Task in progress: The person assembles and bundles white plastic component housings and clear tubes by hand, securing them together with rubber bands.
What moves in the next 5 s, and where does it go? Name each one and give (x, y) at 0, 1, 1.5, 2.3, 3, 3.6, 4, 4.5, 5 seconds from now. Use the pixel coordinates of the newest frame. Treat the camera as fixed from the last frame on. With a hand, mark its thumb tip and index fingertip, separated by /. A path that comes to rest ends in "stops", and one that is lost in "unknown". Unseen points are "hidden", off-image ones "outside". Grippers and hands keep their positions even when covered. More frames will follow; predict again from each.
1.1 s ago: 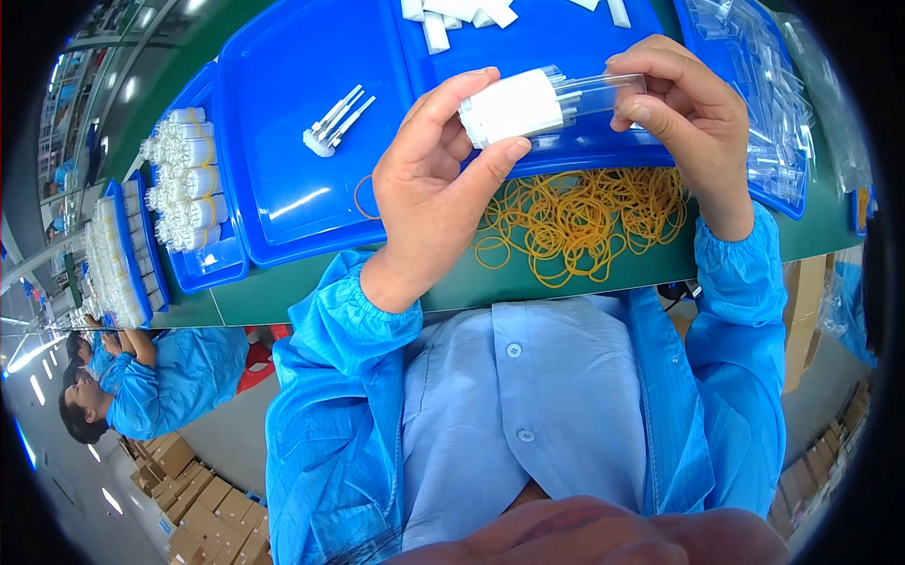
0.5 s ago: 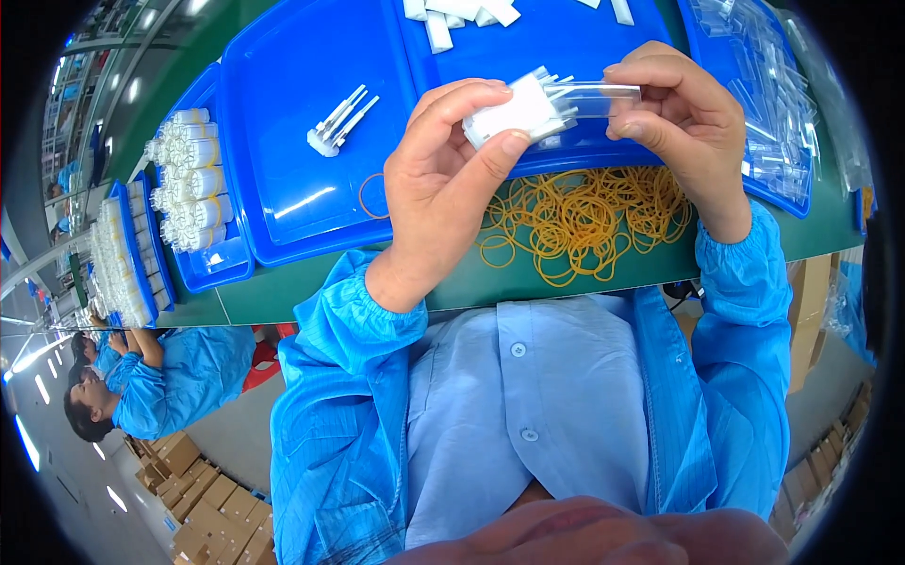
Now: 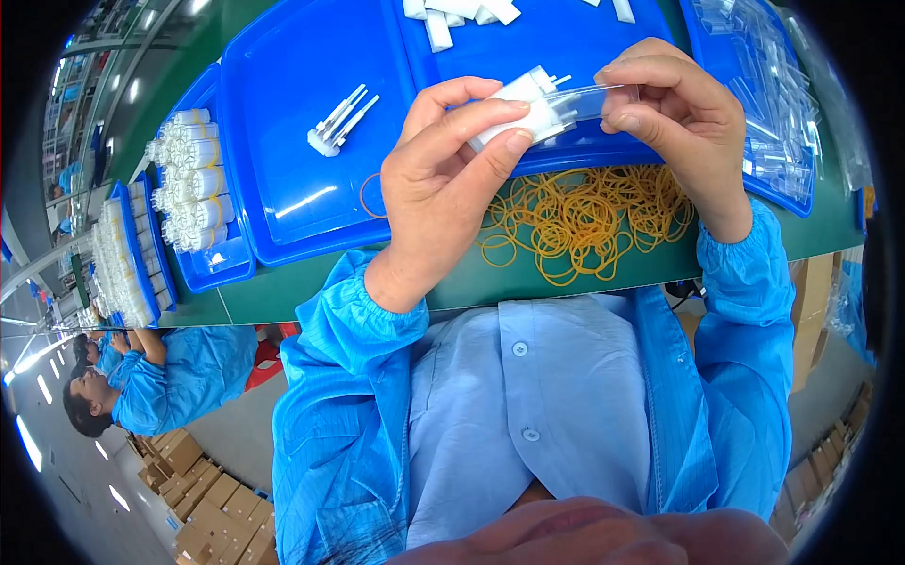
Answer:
white cylindrical plastic housing assembly: (518, 110) (504, 124) (515, 140) (521, 135) (525, 133) (519, 127) (497, 123) (484, 137) (481, 146)
clear plastic tube: (593, 102) (514, 64) (524, 68) (531, 72) (538, 78) (530, 115) hidden hidden hidden
left hand: (524, 146)/(526, 108) (518, 130)/(485, 81) (475, 120)/(498, 90) (499, 121)/(507, 90) (493, 125)/(515, 91) (484, 118)/(503, 89) (520, 146)/(525, 97) (513, 132)/(482, 105) (513, 135)/(489, 112)
right hand: (618, 116)/(605, 77) (508, 172)/(529, 37) (522, 172)/(509, 44) (533, 175)/(527, 39) (545, 159)/(525, 56) (540, 157)/(519, 113) (577, 103)/(569, 57) (567, 201)/(552, 179) (553, 193)/(555, 178)

